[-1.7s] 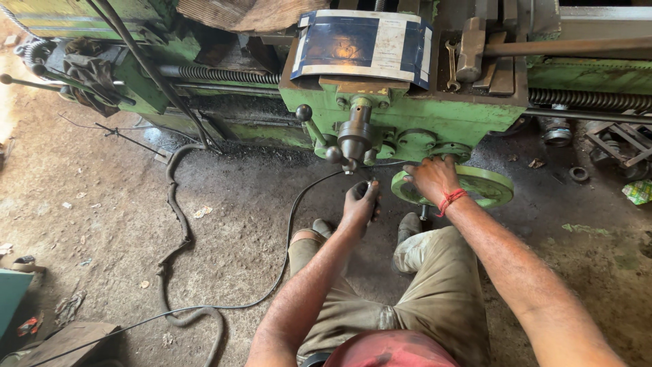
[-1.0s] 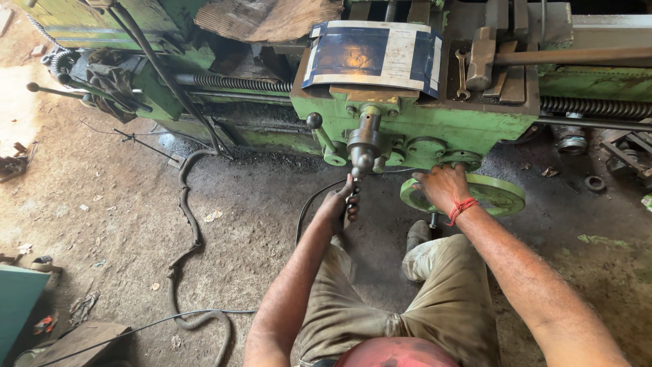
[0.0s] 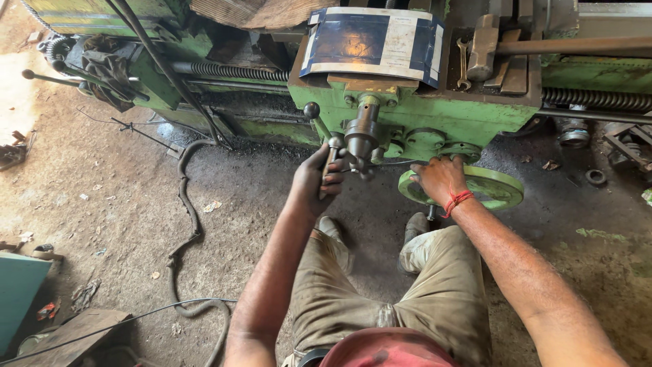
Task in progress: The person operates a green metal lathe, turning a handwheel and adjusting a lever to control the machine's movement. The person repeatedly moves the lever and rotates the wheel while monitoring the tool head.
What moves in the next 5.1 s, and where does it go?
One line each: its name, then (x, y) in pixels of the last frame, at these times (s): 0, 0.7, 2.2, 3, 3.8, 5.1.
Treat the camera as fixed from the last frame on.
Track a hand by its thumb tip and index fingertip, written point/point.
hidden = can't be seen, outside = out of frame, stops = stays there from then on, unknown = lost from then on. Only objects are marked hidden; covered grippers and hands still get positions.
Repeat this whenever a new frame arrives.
steel ball-crank handle: (346, 160) (365, 162) (358, 163) (354, 161) (363, 158) (361, 168)
left hand: (324, 144)/(341, 152) (388, 154)/(406, 166) (352, 165)/(368, 178) (353, 159)/(318, 158) (370, 141)/(374, 167) (394, 180)/(376, 168)
right hand: (413, 179)/(416, 168) (414, 178)/(418, 169) (416, 177)/(420, 169) (414, 178)/(419, 169) (414, 179)/(420, 172) (416, 179)/(437, 169)

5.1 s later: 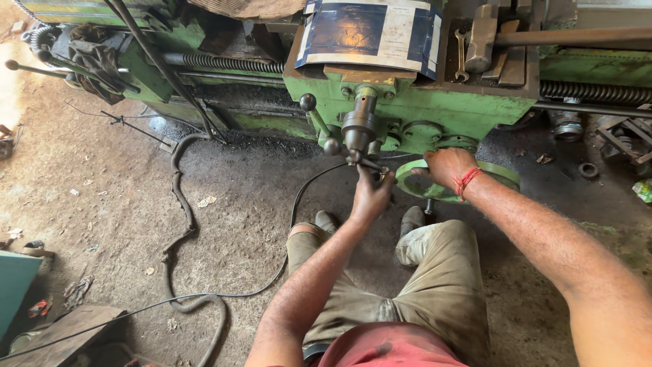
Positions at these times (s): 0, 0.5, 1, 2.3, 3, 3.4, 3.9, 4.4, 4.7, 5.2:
steel ball-crank handle: (358, 161) (352, 161) (355, 161) (353, 154) (348, 151) (346, 151) (350, 151) (356, 149) (368, 151) (374, 156)
left hand: (391, 173)/(373, 161) (368, 180)/(347, 156) (343, 161)/(368, 168) (355, 155)/(318, 148) (340, 137)/(335, 145) (327, 131)/(353, 146) (334, 132)/(362, 144) (339, 132)/(384, 158) (361, 141)/(381, 155) (396, 157)/(395, 149)

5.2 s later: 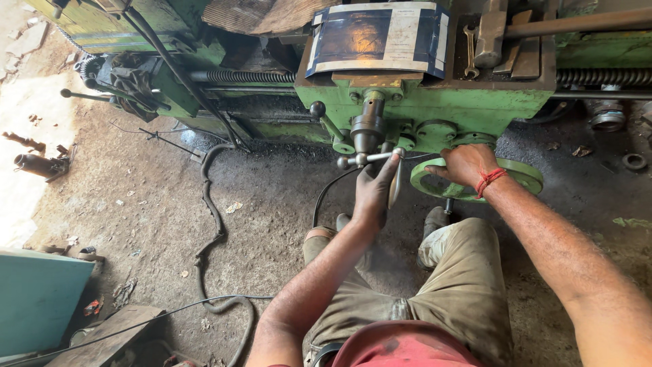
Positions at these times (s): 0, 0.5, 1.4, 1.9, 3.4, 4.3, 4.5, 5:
steel ball-crank handle: (373, 158) (373, 161) (369, 164) (370, 163) (367, 166) (370, 164) (369, 159) (365, 169)
left hand: (393, 158)/(395, 150) (404, 165)/(393, 162) (408, 171)/(415, 175) (408, 174)/(408, 172) (394, 182)/(378, 170) (407, 184)/(404, 177) (399, 166)/(394, 167) (391, 184)/(385, 190)

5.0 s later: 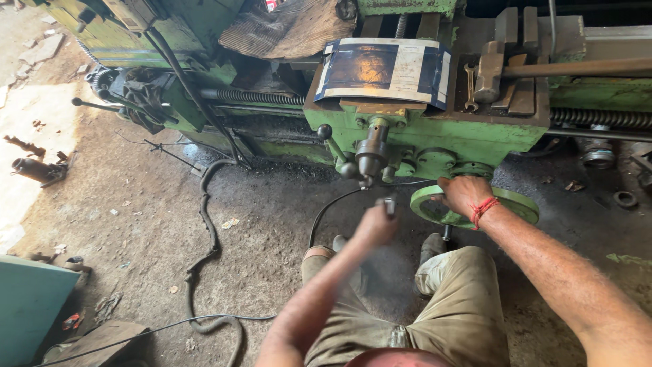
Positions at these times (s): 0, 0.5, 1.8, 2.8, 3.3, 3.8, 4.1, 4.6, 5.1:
steel ball-crank handle: (369, 188) (358, 178) (361, 181) (367, 183) (369, 186) (370, 186) (370, 188) (373, 186) (376, 185)
left hand: (393, 204)/(388, 209) (340, 175)/(331, 181) (345, 188)/(331, 184) (378, 182)/(361, 202) (371, 178)/(365, 201) (367, 176)/(376, 202) (361, 176)/(380, 198) (355, 176)/(388, 194) (350, 177)/(396, 190)
right hand: (433, 198)/(448, 188) (432, 198)/(447, 187) (432, 199)/(447, 187) (432, 201)/(448, 190) (432, 200)/(449, 188) (420, 201)/(428, 189) stops

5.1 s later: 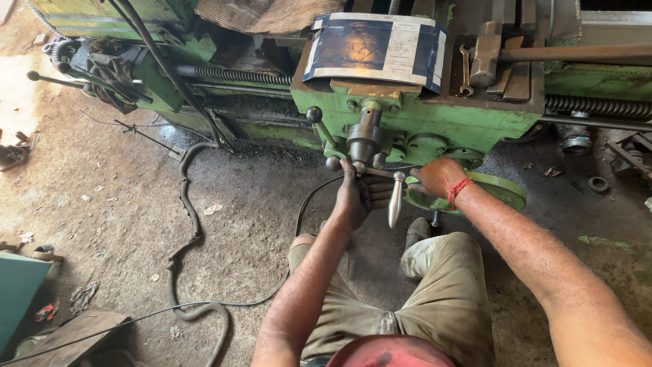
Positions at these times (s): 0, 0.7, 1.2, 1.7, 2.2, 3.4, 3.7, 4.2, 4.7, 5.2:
steel ball-crank handle: (368, 170) (368, 167) (365, 166) (363, 163) (351, 158) (346, 161) (349, 163) (353, 163) stops
left hand: (341, 161)/(388, 174) (338, 164)/(391, 166) (374, 175)/(376, 186) (405, 182)/(380, 177) (353, 166)/(350, 170) (317, 162)/(352, 165) (311, 164)/(353, 166) (318, 168)/(336, 165) (327, 175)/(328, 165) (348, 173)/(337, 185)

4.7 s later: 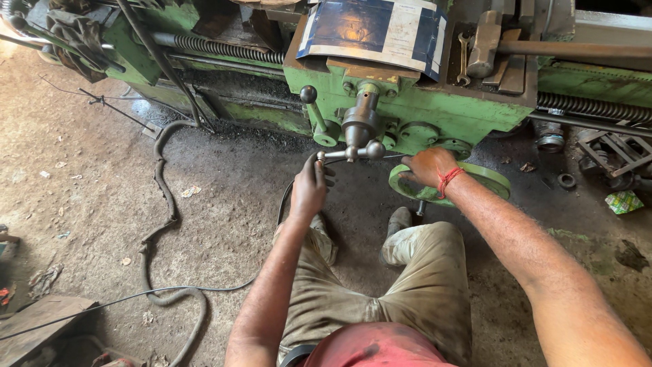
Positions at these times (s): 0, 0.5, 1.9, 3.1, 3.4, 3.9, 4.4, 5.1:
steel ball-crank handle: (347, 154) (348, 155) (356, 157) (363, 154) (366, 153) (350, 150) (345, 149) (345, 153)
left hand: (319, 163)/(319, 153) (340, 163)/(327, 175) (365, 163)/(388, 183) (387, 145)/(400, 159) (384, 150)/(382, 155) (354, 144)/(360, 152) (331, 139)/(340, 150) (312, 147)/(321, 163)

